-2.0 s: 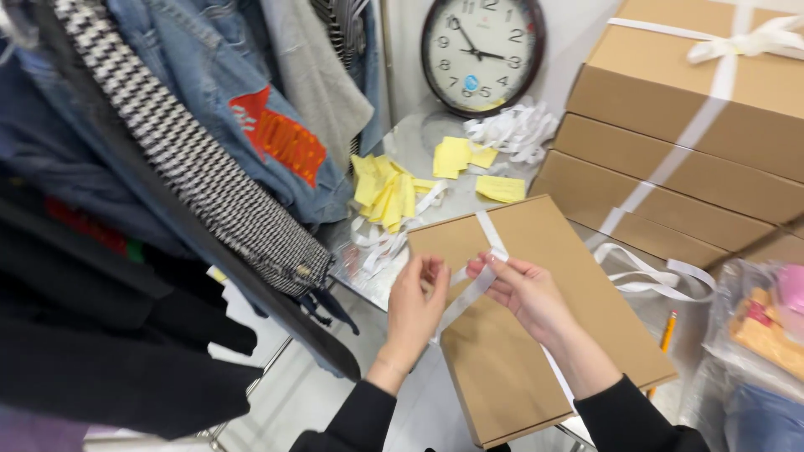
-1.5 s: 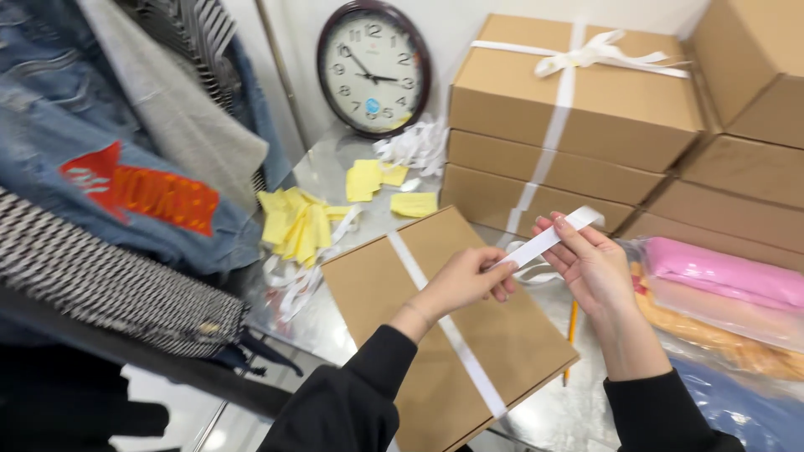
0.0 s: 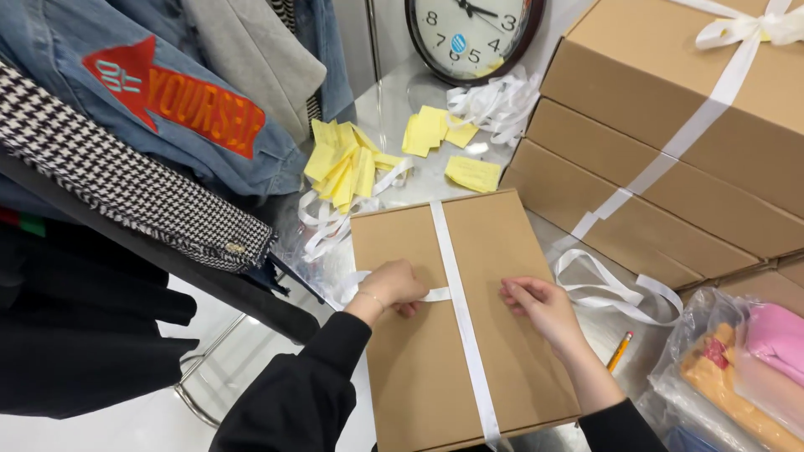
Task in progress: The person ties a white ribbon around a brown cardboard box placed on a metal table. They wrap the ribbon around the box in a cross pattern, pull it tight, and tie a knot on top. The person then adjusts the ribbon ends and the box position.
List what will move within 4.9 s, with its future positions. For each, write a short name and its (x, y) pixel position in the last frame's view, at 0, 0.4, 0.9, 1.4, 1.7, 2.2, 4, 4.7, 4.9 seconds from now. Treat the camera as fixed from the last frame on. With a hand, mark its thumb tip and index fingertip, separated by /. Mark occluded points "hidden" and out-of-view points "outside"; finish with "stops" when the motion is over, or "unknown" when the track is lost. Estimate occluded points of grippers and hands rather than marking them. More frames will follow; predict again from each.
long white ribbon: (446, 294) (460, 295) (456, 292) (457, 295) (449, 299) (445, 304) (460, 316) (486, 293) (497, 293)
left hand: (418, 298)/(416, 312) (447, 297)/(446, 309) (427, 297)/(425, 296) (437, 286)/(443, 275) (515, 331)/(505, 292) (510, 333)/(514, 303) unknown
right hand: (510, 290)/(505, 286) (476, 300)/(477, 285) (586, 278)/(587, 276) (645, 257)/(646, 258) (629, 249)/(626, 243) (647, 302)/(644, 312) (531, 319)/(535, 310) (560, 274)/(561, 257) (576, 268)/(578, 253)

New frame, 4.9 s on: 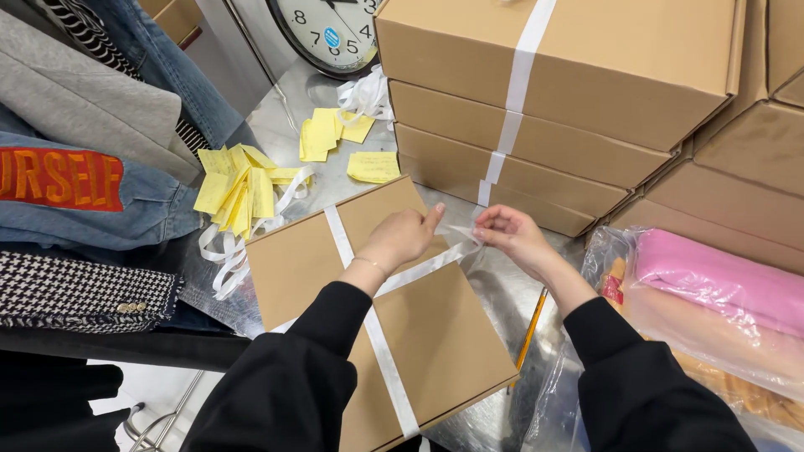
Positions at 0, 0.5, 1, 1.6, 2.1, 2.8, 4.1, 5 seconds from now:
long white ribbon: (402, 279) (406, 276) (401, 282) (396, 278) (325, 298) (286, 373) (372, 318) (373, 299)
left hand: (442, 211)/(434, 241) (463, 224)/(457, 221) (365, 278)/(369, 297) (370, 314)/(358, 306) (257, 327)/(246, 345) (174, 434)/(201, 406) (393, 367)/(391, 380) (356, 328)/(359, 318)
right hand: (474, 234)/(475, 218) (469, 262)/(468, 244) (472, 264)/(479, 262) (496, 239)/(502, 239) (414, 228)/(412, 225) (107, 426)/(158, 413) (431, 351)/(442, 356) (433, 289)/(460, 287)

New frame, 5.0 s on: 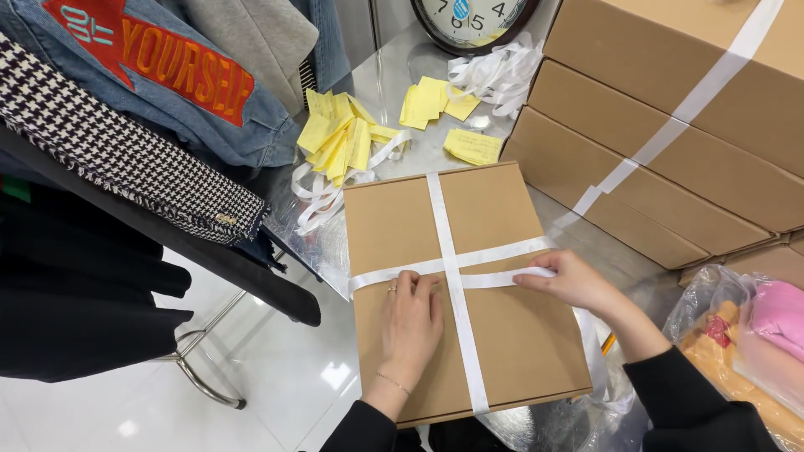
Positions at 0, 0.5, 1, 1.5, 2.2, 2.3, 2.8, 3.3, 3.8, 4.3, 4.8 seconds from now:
left hand: (432, 297)/(436, 288) (421, 298)/(414, 295) (181, 343)/(178, 341) (423, 310)/(411, 295) (404, 279)/(396, 270) (398, 277)/(395, 270) (414, 299)/(413, 290) (402, 305)/(403, 296) (379, 288)/(381, 279) (375, 261)/(377, 256) (391, 202)/(382, 177)
right hand: (515, 280)/(547, 285) (493, 290)/(500, 293) (516, 268)/(523, 278) (551, 241)/(547, 265) (557, 271)/(553, 246) (560, 280)/(550, 250) (561, 276)/(565, 268) (551, 279)/(556, 270) (563, 262)/(559, 265) (589, 249)/(590, 256) (584, 270)/(583, 283)

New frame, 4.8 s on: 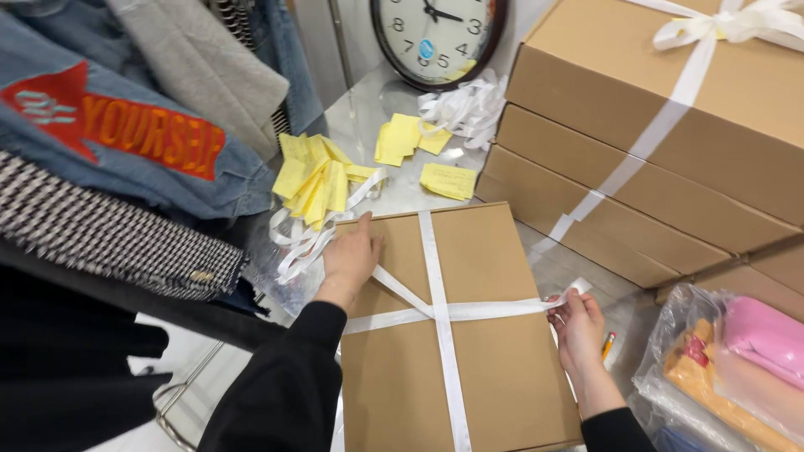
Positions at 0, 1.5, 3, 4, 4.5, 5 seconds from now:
flat brown cardboard box: (443, 326) (445, 304) (452, 314) stops
long white ribbon: (441, 311) (444, 308) (457, 324) (456, 299) (457, 306) (451, 294)
left hand: (378, 239)/(367, 214) (377, 309)/(363, 295) (349, 294)/(359, 280) (373, 255)/(361, 268) (361, 261)/(349, 274) (498, 184)/(495, 196)
right hand: (571, 290)/(571, 304) (610, 303)/(607, 311) (590, 344)/(581, 348) (608, 335)/(609, 334) (617, 351)/(614, 347) (541, 217)/(526, 211)

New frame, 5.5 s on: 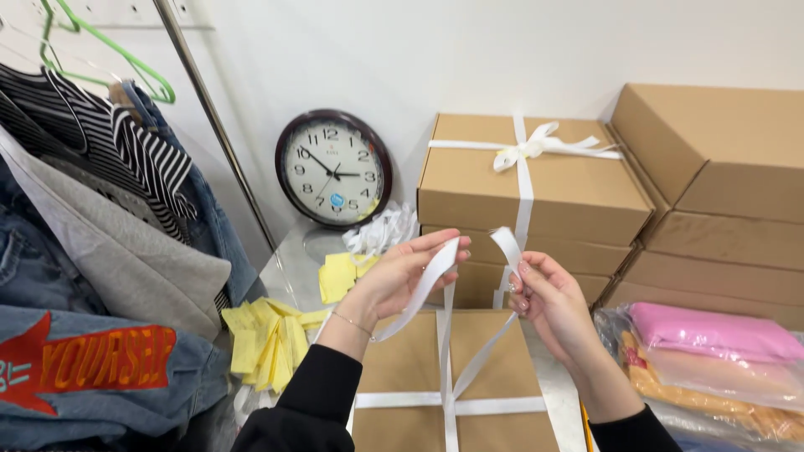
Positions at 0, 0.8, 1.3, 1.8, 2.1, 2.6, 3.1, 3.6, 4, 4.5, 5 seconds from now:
flat brown cardboard box: (448, 402) (448, 402) (453, 403) (447, 404) (449, 409) (452, 401) (455, 397) (454, 408) (466, 398) stops
long white ribbon: (448, 389) (451, 395) (458, 405) (427, 415) (430, 413) (492, 409) (454, 407) (456, 417) (454, 403) (456, 387) (456, 374)
left hand: (446, 259)/(457, 233) (354, 334)/(319, 338) (483, 332)/(471, 308) (537, 350)/(524, 321) (535, 350)/(526, 324) (536, 343)/(523, 304) (347, 411)/(358, 398) (356, 409)/(355, 393) (420, 397)/(419, 387) (384, 349)/(386, 337) (429, 265)/(458, 237)
right hand: (521, 265)/(516, 258) (560, 375)/(560, 362) (485, 400)/(498, 395) (521, 408)/(528, 404) (511, 403)/(517, 412) (526, 396)/(536, 404) (565, 412)/(561, 427) (575, 409)/(569, 428) (559, 389)/(560, 397) (587, 362)/(581, 385) (496, 295)/(482, 281)

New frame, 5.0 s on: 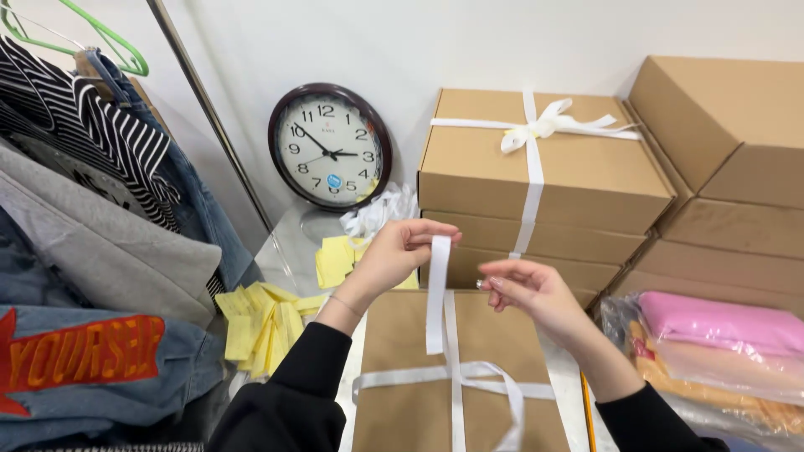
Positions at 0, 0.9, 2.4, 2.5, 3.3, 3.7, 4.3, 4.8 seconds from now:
flat brown cardboard box: (455, 383) (455, 383) (455, 383) (455, 383) (455, 383) (455, 383) (462, 399) (457, 399)
long white ribbon: (454, 372) (459, 373) (477, 381) (476, 377) (459, 389) (446, 393) (453, 395) (457, 385)
left hand: (427, 255)/(458, 226) (306, 236)/(321, 234) (490, 175)/(506, 168) (490, 163)/(506, 155) (567, 385)/(567, 382) (565, 383)/(559, 383) (566, 387)/(561, 388) (384, 331)/(371, 355)
right hand: (498, 287)/(484, 271) (586, 327)/(590, 335) (553, 180)/(508, 206) (549, 171)/(507, 199) (610, 402)/(617, 421) (607, 395)/(609, 399) (623, 379)/(630, 390) (617, 376)/(603, 363)

